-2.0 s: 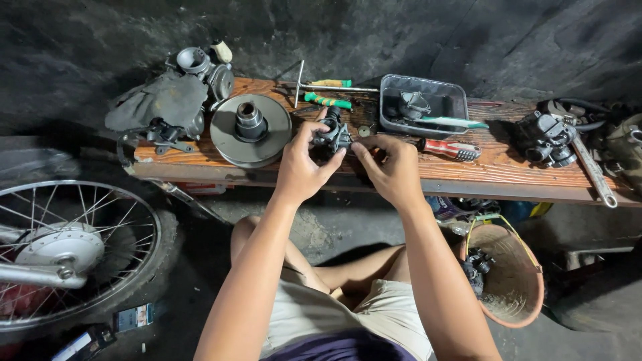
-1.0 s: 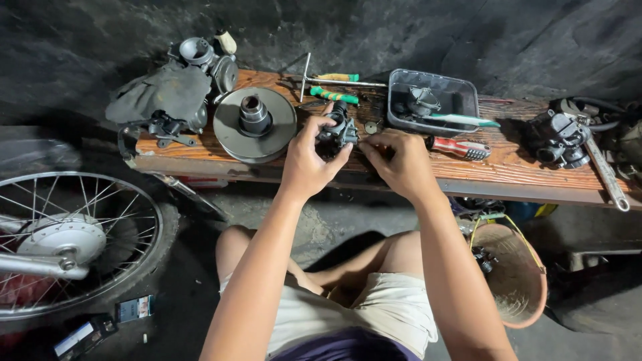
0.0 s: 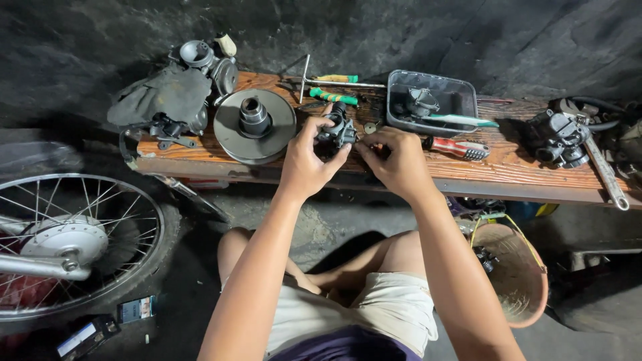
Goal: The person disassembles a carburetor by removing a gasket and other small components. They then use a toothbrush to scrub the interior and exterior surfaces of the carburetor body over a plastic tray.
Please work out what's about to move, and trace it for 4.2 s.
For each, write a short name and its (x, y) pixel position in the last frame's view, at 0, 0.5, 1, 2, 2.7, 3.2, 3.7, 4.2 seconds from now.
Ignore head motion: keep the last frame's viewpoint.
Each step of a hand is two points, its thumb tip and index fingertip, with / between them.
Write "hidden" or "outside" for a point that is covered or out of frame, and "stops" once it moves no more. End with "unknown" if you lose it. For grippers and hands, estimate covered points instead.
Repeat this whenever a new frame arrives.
metal carburetor float bowl: (421, 101) (421, 101) (421, 101) (421, 101) (421, 101) (421, 101) (421, 101) (434, 94)
right hand: (362, 144)/(359, 142) (368, 144)/(365, 144) (363, 141)/(364, 145) (363, 144)/(362, 139) (368, 143)/(364, 136) (372, 142)/(372, 131) (439, 120)/(448, 99) (431, 107)/(438, 103)

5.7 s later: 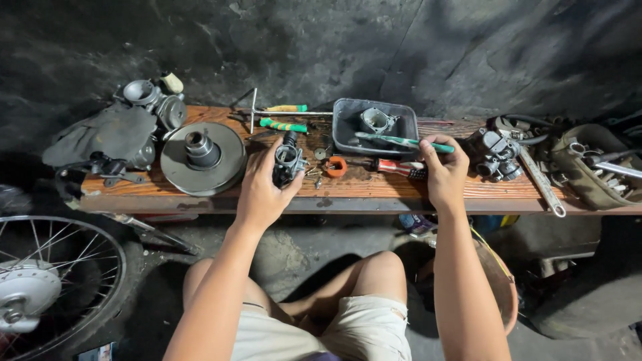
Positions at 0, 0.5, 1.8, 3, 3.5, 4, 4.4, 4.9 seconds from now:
metal carburetor body: (288, 161) (299, 145) (351, 112) (347, 109) (348, 113) (351, 116) (350, 114) (346, 111)
green and white toothbrush: (403, 142) (402, 145) (419, 135) (399, 123) (395, 134) (391, 131) (418, 128) (400, 147)
left hand: (301, 174)/(281, 137) (304, 159)/(286, 124) (354, 127)/(357, 94) (344, 128)/(360, 93) (347, 132)/(357, 97) (355, 133)/(356, 97) (347, 132)/(355, 98) (345, 123)/(355, 97)
right hand: (424, 141)/(425, 140) (410, 146)/(416, 146) (443, 145)/(437, 141) (416, 141)/(415, 127) (407, 150)/(407, 137) (399, 149)/(397, 138) (424, 143)/(427, 135) (394, 149)/(395, 140)

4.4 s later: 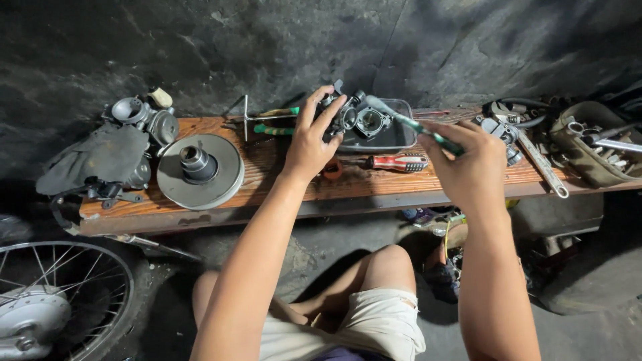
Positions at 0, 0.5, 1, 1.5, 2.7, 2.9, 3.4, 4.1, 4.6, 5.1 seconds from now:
green and white toothbrush: (413, 124) (396, 143) (395, 131) (390, 128) (389, 125) (382, 137) (380, 126) (390, 139) (391, 124) (382, 125)
left hand: (342, 132)/(346, 98) (338, 123)/(347, 96) (337, 125)/(344, 99) (339, 130)/(347, 98) (342, 131)/(347, 99) (341, 131)/(346, 100) (342, 127)/(338, 95) (341, 125)/(344, 101) (339, 128)/(331, 90) (341, 136)/(343, 95)
right hand: (420, 138)/(422, 129) (390, 145)/(390, 136) (410, 141)/(409, 135) (402, 136)/(402, 127) (406, 135)/(406, 139) (399, 144)/(399, 158) (391, 138)/(395, 140) (401, 147)/(405, 140) (401, 131)/(398, 128) (390, 139)/(387, 129)

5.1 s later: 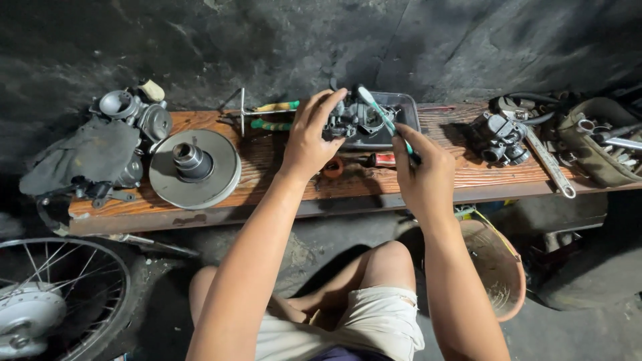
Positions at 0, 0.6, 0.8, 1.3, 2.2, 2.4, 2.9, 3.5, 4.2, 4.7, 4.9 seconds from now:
green and white toothbrush: (387, 122) (379, 130) (378, 128) (378, 138) (407, 123) (399, 129) (400, 121) (372, 124) (376, 124) (382, 129) (385, 132)
left hand: (343, 133)/(346, 90) (343, 131)/(343, 86) (343, 133)/(340, 85) (343, 134)/(339, 86) (346, 130)/(332, 78) (345, 128)/(329, 83) (347, 129)/(339, 84) stops
right hand: (395, 138)/(392, 127) (387, 147)/(382, 138) (385, 145)/(382, 135) (383, 153)/(383, 144) (421, 138)/(419, 130) (412, 138)/(414, 131) (405, 132)/(406, 124) (382, 134)/(383, 130) (387, 138)/(387, 130) (393, 141)/(395, 135) (392, 141)/(395, 134)

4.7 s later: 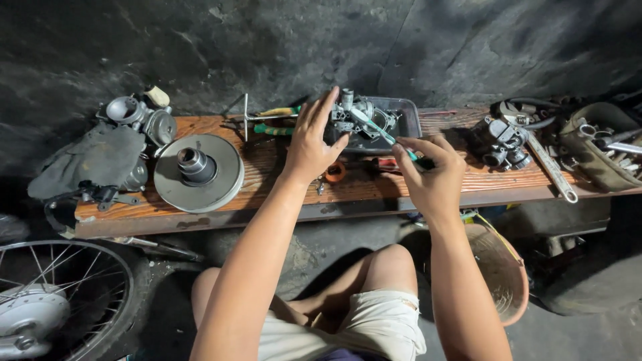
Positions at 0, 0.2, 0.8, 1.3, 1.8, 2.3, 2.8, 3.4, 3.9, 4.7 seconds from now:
green and white toothbrush: (384, 134) (387, 137) (371, 134) (368, 138) (395, 139) (408, 136) (380, 138) (391, 138) (385, 138) (384, 139)
left hand: (350, 133)/(338, 87) (349, 135)/(339, 86) (349, 134)/(342, 87) (348, 136)/(348, 94) (347, 130)/(336, 87) (346, 131)/(341, 91) (346, 131)/(342, 90) (348, 134)/(348, 94) stops
right hand: (395, 147)/(397, 140) (394, 146)/(397, 139) (379, 139)/(379, 131) (376, 143)/(375, 136) (404, 148)/(409, 140) (417, 146)/(421, 139) (390, 151)/(391, 146) (397, 148)/(399, 142) (391, 150)/(393, 143) (392, 143)/(394, 137)

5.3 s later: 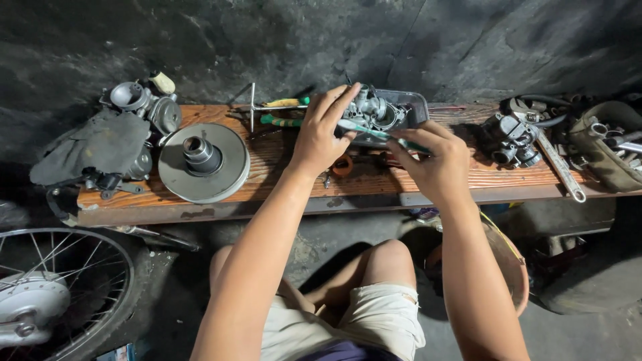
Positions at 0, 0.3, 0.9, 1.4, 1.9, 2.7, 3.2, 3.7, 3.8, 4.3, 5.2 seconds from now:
green and white toothbrush: (382, 135) (412, 135) (419, 130) (402, 138) (391, 127) (379, 126) (382, 122) (386, 125) (380, 123) (394, 116) (392, 132)
left hand: (353, 128)/(358, 87) (354, 124)/(356, 84) (355, 120)/(347, 77) (357, 126)/(362, 87) (359, 133)/(361, 88) (357, 135)/(348, 77) (355, 135)/(348, 78) (354, 131)/(354, 82) stops
right hand: (387, 141)/(389, 134) (419, 141)/(422, 133) (423, 139)/(428, 134) (391, 137)/(393, 133) (401, 141)/(401, 136) (388, 139)/(390, 130) (387, 136)/(389, 127) (392, 137)/(396, 129) (383, 144)/(386, 138) (398, 130)/(404, 122) (402, 145)/(409, 137)

